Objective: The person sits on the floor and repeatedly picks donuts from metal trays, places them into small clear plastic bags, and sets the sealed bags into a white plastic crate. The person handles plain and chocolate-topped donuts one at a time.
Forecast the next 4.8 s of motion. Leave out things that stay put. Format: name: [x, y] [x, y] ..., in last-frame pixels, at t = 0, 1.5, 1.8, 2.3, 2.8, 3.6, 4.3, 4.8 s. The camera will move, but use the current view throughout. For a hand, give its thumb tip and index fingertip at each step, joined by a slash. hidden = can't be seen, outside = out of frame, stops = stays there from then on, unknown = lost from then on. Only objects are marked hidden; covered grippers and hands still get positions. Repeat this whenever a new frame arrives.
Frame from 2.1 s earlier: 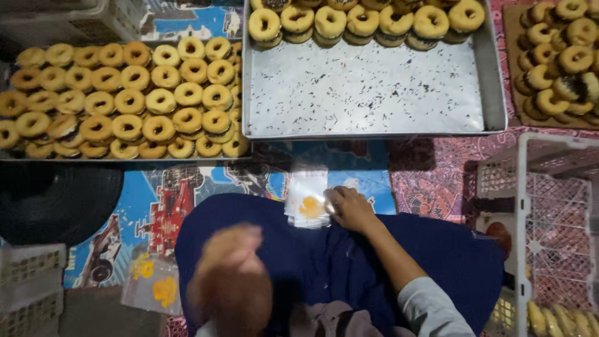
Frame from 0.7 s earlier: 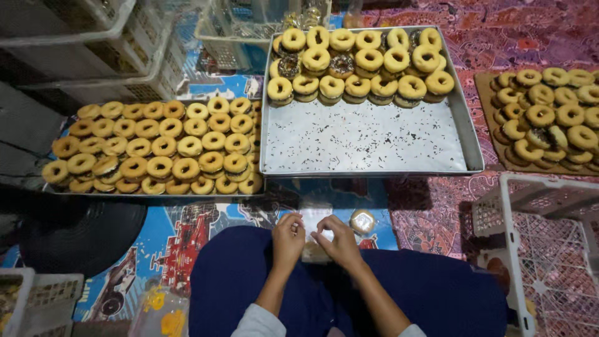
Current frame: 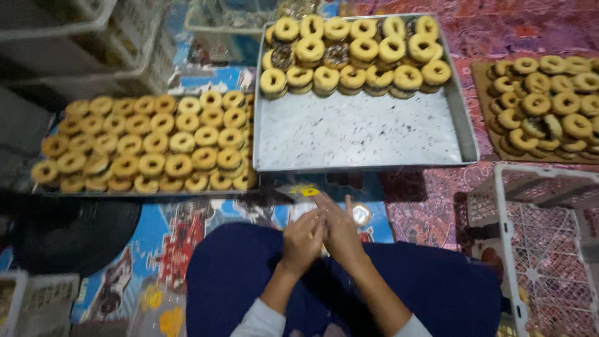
deep metal donut tray: [361, 92] [361, 92] [364, 108] [373, 108] [355, 105] stops
clear bag with yellow logo: [304, 195] [234, 214] [323, 221] [264, 200] [255, 185] [242, 184] [203, 180] [240, 177]
chocolate-topped donut: [286, 29] [286, 29] [286, 29] [286, 29] [286, 29] [286, 29] [273, 126] [258, 192]
left hand: [323, 220]/[324, 215] [234, 202]/[231, 191] [326, 211]/[319, 194] [255, 180]/[257, 169] [230, 177]/[244, 167] [219, 178]/[230, 171] [179, 177]/[194, 168] [210, 180]/[228, 164]
right hand: [317, 219]/[313, 197] [343, 166]/[334, 144] [476, 154]/[473, 164] [359, 206]/[354, 202] [318, 207]/[317, 192] [316, 127]/[317, 121] [283, 146]/[274, 118] [273, 214]/[282, 179]

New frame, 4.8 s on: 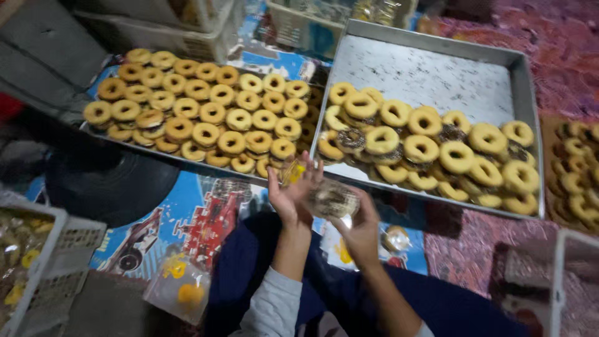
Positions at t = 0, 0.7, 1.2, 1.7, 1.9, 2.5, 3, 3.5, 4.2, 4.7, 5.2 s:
clear bag with yellow logo: [296, 174] [302, 243] [282, 283] [293, 271] [293, 279] [287, 285] [288, 271] [398, 238] [394, 247] [391, 254] [391, 254]
chocolate-topped donut: [334, 200] [306, 246] [282, 285] [292, 273] [290, 277] [287, 286] [287, 271] [397, 238] [394, 247] [391, 254] [391, 254]
clear bag with yellow logo: hidden hidden hidden hidden hidden hidden hidden [346, 241] [357, 238] [327, 199] [284, 174]
chocolate-topped donut: [351, 140] [351, 140] [351, 140] [351, 140] [351, 140] [351, 140] [351, 140] [351, 140] [351, 140] [351, 140] [352, 158]
left hand: [267, 169]/[291, 159] [319, 267]/[322, 256] [271, 269]/[275, 259] [282, 264]/[286, 258] [286, 269]/[286, 259] [251, 266]/[268, 263] [271, 276]/[272, 287] [323, 265]/[333, 257] [348, 223]/[349, 218] [321, 199]/[317, 185] [262, 167]/[281, 160]
right hand: [331, 223]/[347, 189] [322, 258]/[318, 237] [285, 285]/[280, 269] [310, 270]/[306, 254] [301, 260]/[295, 241] [302, 269]/[292, 266] [307, 272]/[308, 273] [409, 228]/[425, 222] [373, 240]/[372, 227] [344, 230]/[340, 216] [346, 172]/[364, 154]

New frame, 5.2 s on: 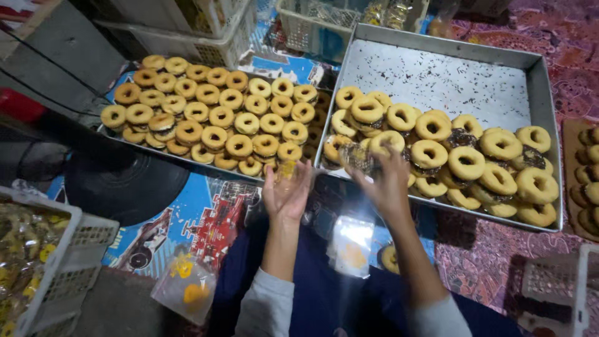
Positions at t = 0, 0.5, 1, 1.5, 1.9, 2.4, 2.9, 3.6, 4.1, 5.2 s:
donut in sealed bag: [404, 237] [404, 237] [404, 237] [404, 237] [404, 237] [404, 237] [404, 237] [404, 237] [403, 253] hidden
clear bag with yellow logo: [391, 258] [391, 258] [391, 258] [391, 258] [391, 258] [391, 258] [391, 258] [402, 245] [410, 235] hidden
chocolate-topped donut: [391, 258] [391, 258] [391, 258] [391, 258] [391, 258] [391, 258] [391, 258] [402, 245] [410, 235] hidden
clear bag with yellow logo: [288, 172] [335, 193] [290, 270] [286, 276] [281, 276] [274, 271] [353, 254] [395, 241] [382, 247] [411, 268]
chocolate-topped donut: [356, 157] [342, 201] [291, 282] [286, 281] [282, 281] [276, 273] [357, 255] [400, 240] [389, 246] [423, 272]
left hand: [266, 165]/[285, 158] [311, 193]/[322, 173] [274, 263]/[279, 260] [283, 273]/[282, 264] [285, 278]/[271, 263] [256, 268]/[258, 267] [340, 255]/[337, 253] [405, 236]/[397, 226] [391, 234]/[400, 231] [424, 276]/[419, 249]
right hand: [349, 172]/[368, 153] [335, 217]/[355, 186] [295, 270]/[298, 265] [292, 269]/[283, 244] [296, 285]/[293, 263] [296, 259]/[290, 257] [365, 250]/[361, 244] [422, 234]/[415, 238] [420, 238]/[416, 233] [473, 263]/[494, 257]

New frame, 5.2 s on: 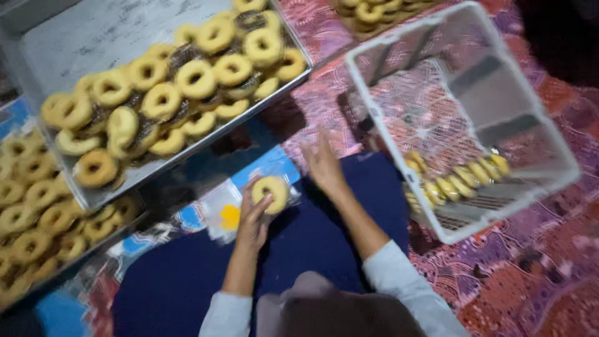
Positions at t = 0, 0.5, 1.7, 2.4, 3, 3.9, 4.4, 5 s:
clear bag with yellow logo: [271, 195] [445, 134] hidden hidden hidden hidden hidden hidden
chocolate-topped donut: [271, 195] [445, 134] hidden hidden hidden hidden hidden hidden
clear bag with yellow logo: hidden [218, 217] [197, 218] [112, 210] [122, 209] [157, 326] [163, 313] [176, 314]
chocolate-topped donut: [123, 126] [123, 126] [123, 126] [109, 128] [137, 223] outside [157, 326] [172, 319]
left hand: [271, 198]/[260, 177] [269, 193]/[253, 181] [174, 210]/[169, 206] [78, 221]/[79, 219] [79, 236]/[84, 208] [132, 334]/[141, 319] [139, 333]/[142, 319] [145, 324]/[151, 315]
right hand: [302, 149]/[314, 129] [439, 136]/[447, 130] [187, 209]/[174, 197] [109, 142]/[121, 121] [156, 240]/[143, 212] outside [170, 271]/[166, 261] [161, 299]/[158, 296]

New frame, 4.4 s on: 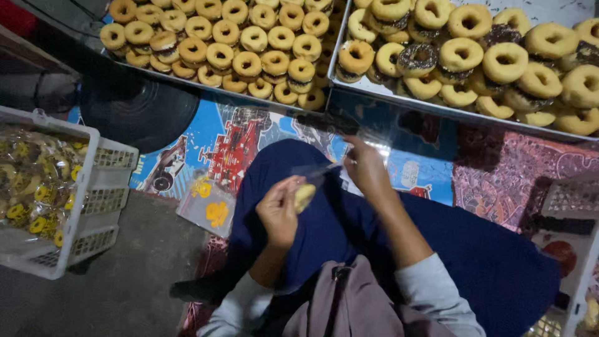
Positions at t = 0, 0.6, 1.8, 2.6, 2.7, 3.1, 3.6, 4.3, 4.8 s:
clear bag with yellow logo: [305, 192] [303, 200] hidden [415, 171] stops
chocolate-topped donut: [303, 197] [304, 201] hidden [415, 171] stops
clear bag with yellow logo: hidden [375, 174] [386, 153] [388, 112] [373, 105] [346, 91] [349, 92] [356, 155] [321, 189]
chocolate-topped donut: [416, 59] [416, 59] [416, 59] [416, 59] [416, 59] [419, 62] [393, 123] [368, 163] [318, 199]
left hand: [293, 189]/[298, 182] [284, 186]/[289, 185] [387, 148]/[378, 128] [373, 112]/[364, 100] [360, 97]/[352, 92] [312, 83]/[334, 83] [317, 90]/[336, 82] [367, 184]/[368, 170] [305, 179]/[309, 176]
right hand: [335, 171]/[337, 162] [320, 183]/[315, 178] [390, 146]/[390, 142] [376, 157]/[374, 141] [386, 123]/[386, 118] [407, 79]/[441, 51] [394, 146]/[409, 112] [367, 175]/[364, 153] [321, 192]/[316, 181]

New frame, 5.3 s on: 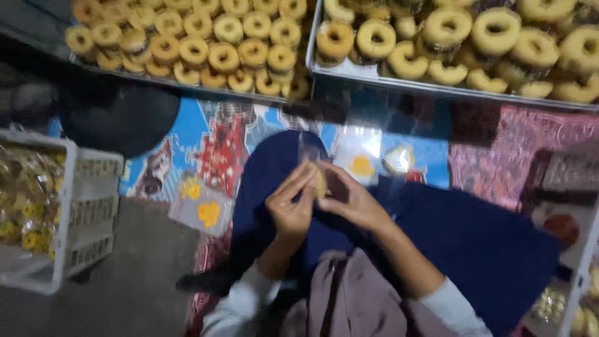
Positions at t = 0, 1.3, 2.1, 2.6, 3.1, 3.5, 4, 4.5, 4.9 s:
clear bag with yellow logo: [316, 176] [368, 161] [408, 160] stops
chocolate-topped donut: [319, 183] [368, 161] [408, 160] stops
clear bag with yellow logo: hidden hidden [365, 140] [360, 98] [347, 89] [351, 86] [344, 122] [297, 186] [304, 175]
chocolate-topped donut: [446, 26] [446, 26] [446, 26] [446, 26] [457, 14] [375, 104] [356, 133] [295, 201] [299, 180]
left hand: [302, 177]/[300, 169] [349, 169]/[348, 167] [355, 126]/[349, 106] [358, 106]/[345, 81] [324, 74]/[336, 68] [319, 81]/[347, 68] [360, 168]/[362, 145] [279, 170]/[283, 168] [285, 174]/[289, 169]
right hand: [323, 188]/[317, 165] [381, 152]/[376, 150] [374, 132]/[375, 122] [366, 136]/[367, 119] [431, 23]/outside [369, 128]/[391, 95] [364, 150]/[366, 123] [292, 188]/[294, 182] [332, 145]/[330, 124]

